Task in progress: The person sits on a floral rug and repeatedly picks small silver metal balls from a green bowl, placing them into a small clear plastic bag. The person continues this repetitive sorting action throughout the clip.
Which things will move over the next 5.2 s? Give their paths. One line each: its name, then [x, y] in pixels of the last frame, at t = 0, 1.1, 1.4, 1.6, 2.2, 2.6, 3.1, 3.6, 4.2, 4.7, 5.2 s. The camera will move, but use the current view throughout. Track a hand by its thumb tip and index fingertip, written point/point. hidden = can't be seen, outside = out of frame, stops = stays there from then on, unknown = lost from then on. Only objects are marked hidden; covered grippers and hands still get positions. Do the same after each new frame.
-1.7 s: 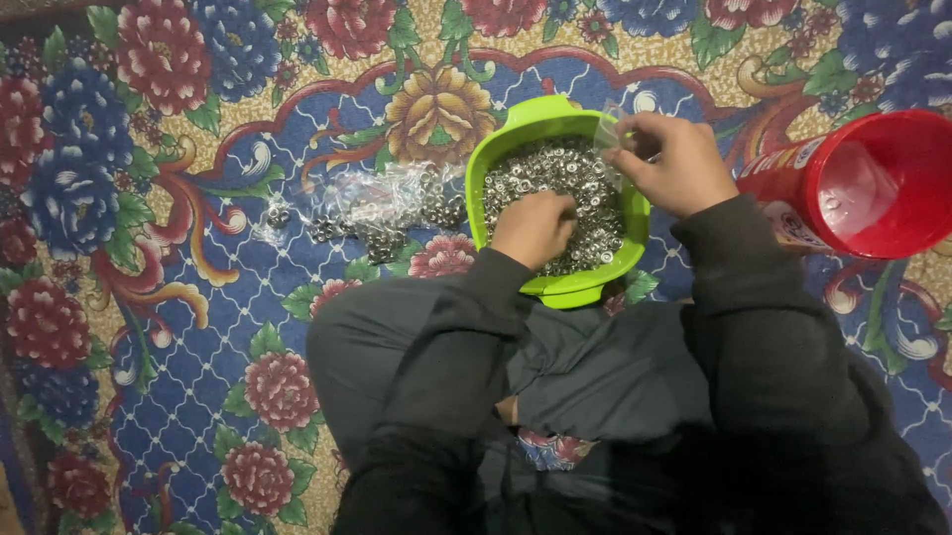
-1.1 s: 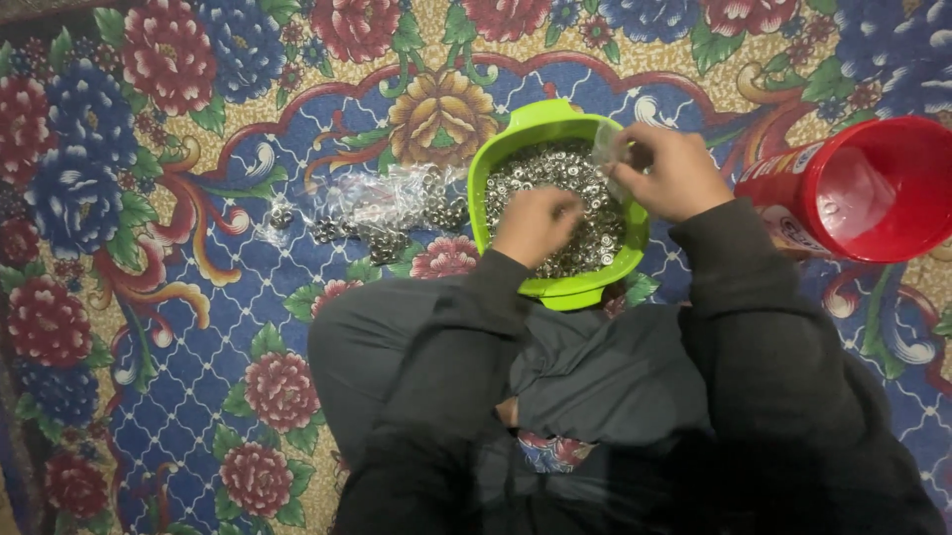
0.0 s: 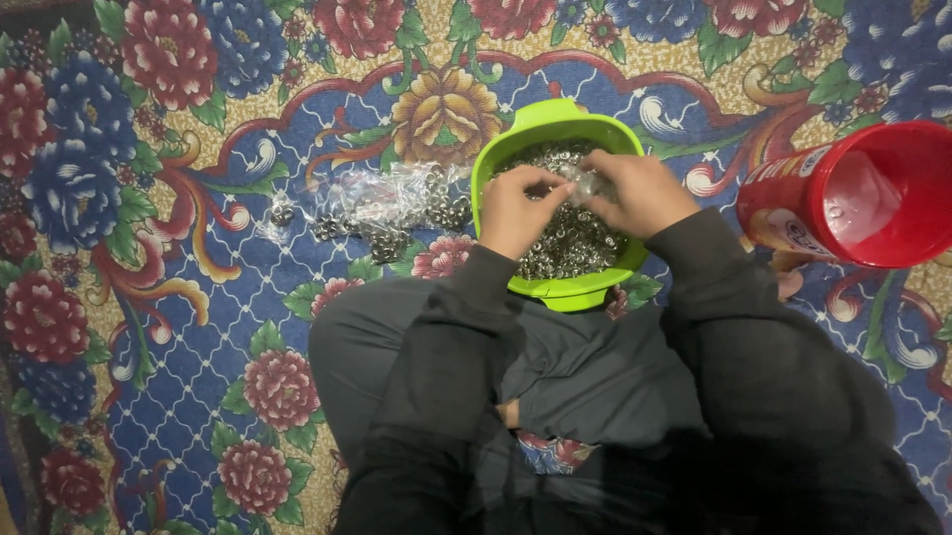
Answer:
small clear plastic bag: [585, 184] [586, 194] [590, 170] [608, 155] [596, 162] [597, 161] [597, 162] [608, 154] [605, 154] [596, 160] [590, 168]
left hand: [564, 187]/[565, 183] [563, 191]/[576, 180] [563, 170]/[568, 154] [560, 212]/[562, 202] [570, 246]/[575, 225] [600, 265]/[608, 249] [602, 257]/[606, 236] [560, 225]/[562, 212] [607, 255]/[612, 252] [556, 176]/[555, 164] [560, 168]/[562, 156]
right hand: [585, 196]/[581, 172] [557, 211]/[559, 180] [578, 187]/[574, 163] [593, 175]/[601, 152] [585, 174]/[594, 154] [587, 176]/[596, 151] [588, 174]/[597, 150] [600, 165]/[608, 141] [594, 163]/[605, 153] [590, 170]/[596, 148] [586, 180]/[589, 154]

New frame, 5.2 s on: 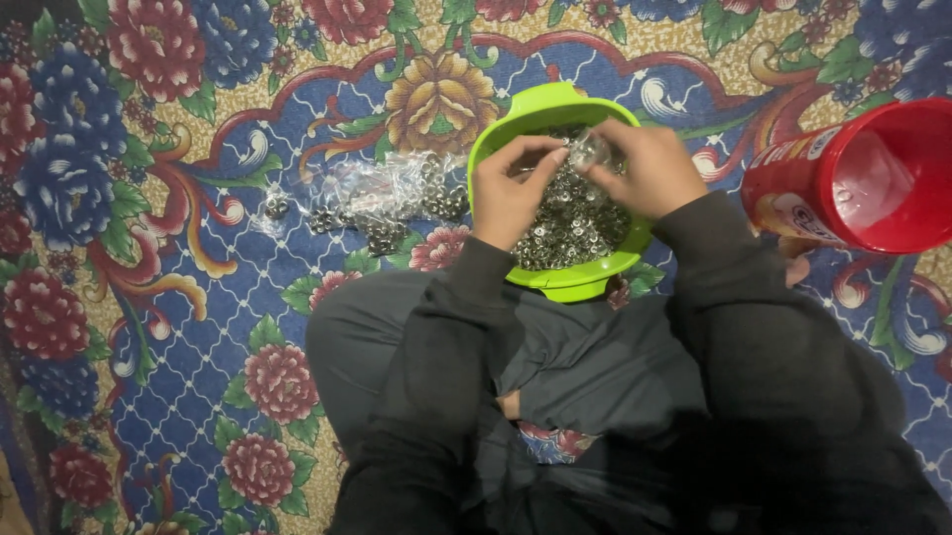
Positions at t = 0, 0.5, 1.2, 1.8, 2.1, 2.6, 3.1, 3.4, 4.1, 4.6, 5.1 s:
small clear plastic bag: [589, 155] [583, 164] [605, 140] stops
left hand: [559, 154]/[560, 142] [567, 159]/[573, 156] [563, 170]/[558, 184] [588, 247]/[610, 232] [567, 223]/[577, 231] [521, 254]/[539, 204] [554, 221]/[560, 202] [568, 267]/[576, 204] [560, 192]/[561, 193] [560, 202]/[537, 170] [552, 194]/[545, 167]
right hand: [585, 167]/[588, 140] [583, 179]/[580, 151] [596, 149]/[608, 134] [593, 152]/[605, 136] stops

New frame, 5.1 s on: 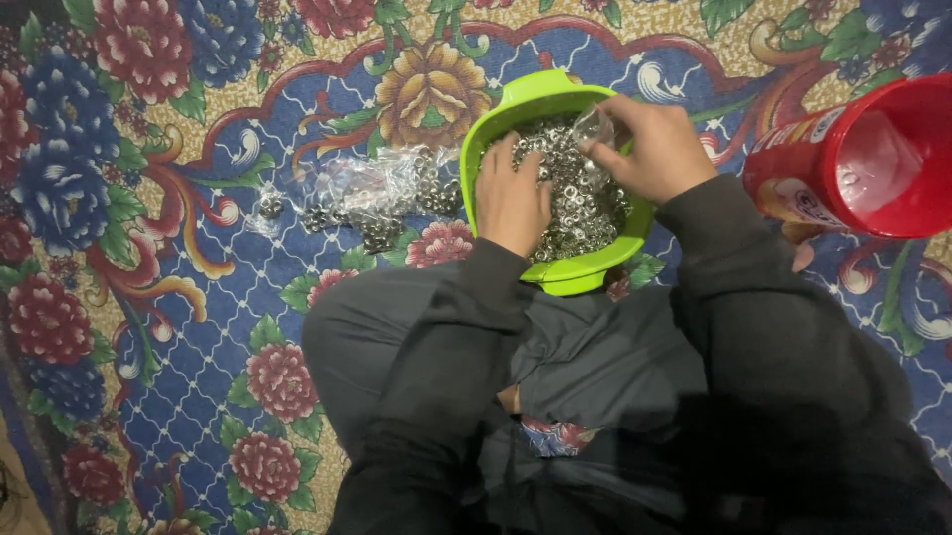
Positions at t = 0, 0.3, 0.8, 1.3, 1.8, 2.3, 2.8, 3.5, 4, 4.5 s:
left hand: [546, 184]/[538, 157] [530, 203]/[534, 175] [578, 217]/[572, 217] [565, 208]/[570, 208] [578, 245]/[575, 233] [581, 201]/[590, 212] [556, 193]/[561, 164] [582, 220]/[589, 206] [585, 186]/[585, 186] [568, 163]/[558, 161]

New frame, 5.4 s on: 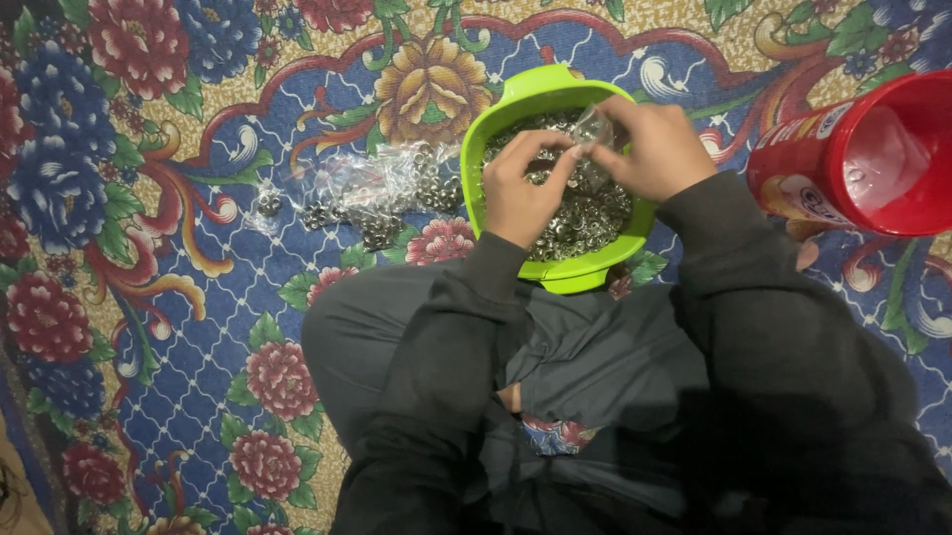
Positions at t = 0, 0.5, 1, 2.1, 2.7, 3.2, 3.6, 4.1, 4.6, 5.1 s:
small clear plastic bag: [592, 134] [589, 142] [591, 143] [590, 142] [582, 146] [567, 135] [567, 134] [570, 126] [562, 140] [514, 124]
left hand: [579, 150]/[572, 148] [577, 152]/[573, 144] [574, 150]/[574, 148] [577, 153]/[583, 147] [575, 152]/[577, 154] [574, 150]/[575, 145] [557, 141]/[558, 135] [568, 149]/[525, 71] [581, 161]/[582, 128] [541, 128]/[525, 114]
right hand: [591, 147]/[594, 115] [585, 155]/[588, 129] [590, 158]/[584, 133] [590, 154]/[585, 134] [586, 174]/[584, 145] [566, 167]/[565, 160] [570, 163]/[576, 148] [569, 156]/[563, 144] [560, 177]/[548, 169] [571, 217]/[561, 140]

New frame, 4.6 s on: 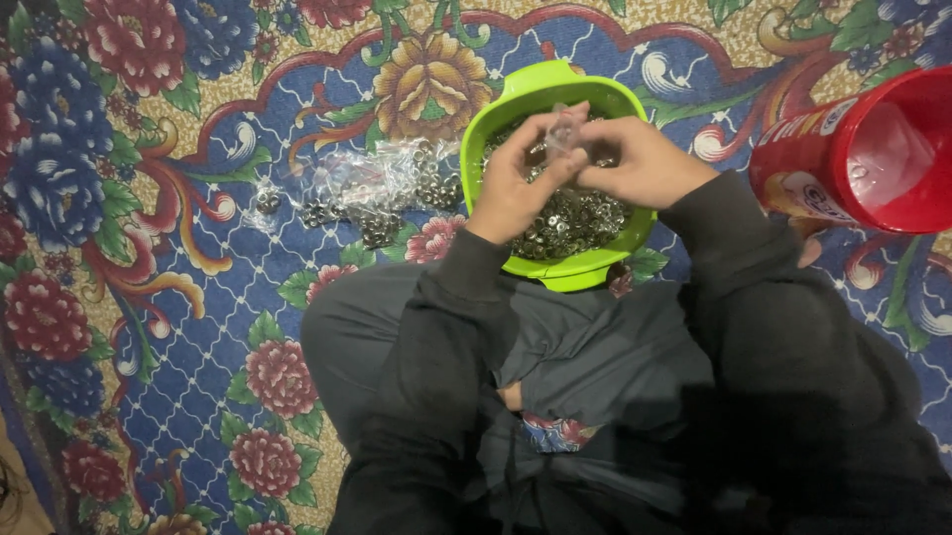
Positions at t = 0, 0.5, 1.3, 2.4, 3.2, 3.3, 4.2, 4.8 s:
small clear plastic bag: [562, 137] [514, 121] [516, 130] [515, 132] [525, 134] stops
left hand: [582, 158]/[583, 125] [542, 125]/[526, 110] [526, 129]/[517, 134] [541, 129]/[523, 122] [551, 131]/[531, 130] [552, 131]/[531, 130] [550, 129]/[529, 130] [564, 136]/[533, 129]
right hand: [560, 174]/[549, 166] [571, 215]/[562, 137] [584, 151]/[588, 160] [603, 181]/[580, 159] [614, 200]/[607, 183] [620, 193]/[612, 194] [578, 157]/[582, 173] [584, 173]/[578, 166]

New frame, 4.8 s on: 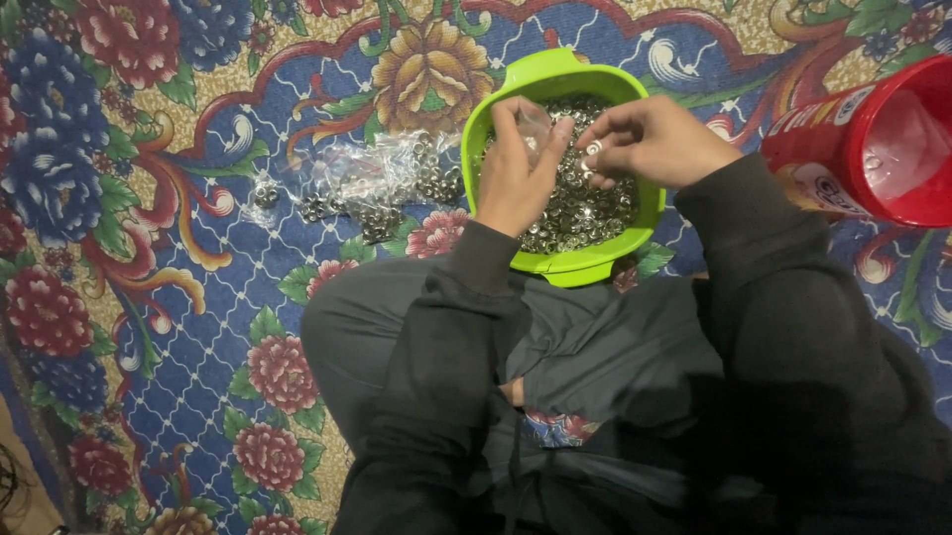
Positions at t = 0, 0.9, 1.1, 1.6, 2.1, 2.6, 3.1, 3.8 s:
small clear plastic bag: [533, 126] [533, 127] [533, 128] [533, 128] [537, 130] [516, 129] [558, 135] [561, 156]
left hand: [567, 126]/[535, 120] [563, 124]/[536, 123] [563, 124]/[537, 124] [564, 125]/[539, 123] [568, 130]/[543, 125] [545, 115]/[522, 118] [569, 127]/[569, 105] [558, 131]/[589, 111]
right hand: [588, 165]/[582, 157] [591, 161]/[578, 157] [591, 149]/[577, 154] [608, 169]/[592, 161] [600, 173]/[604, 175] [584, 148]/[581, 155] [560, 182]/[543, 124] [547, 157]/[545, 162]

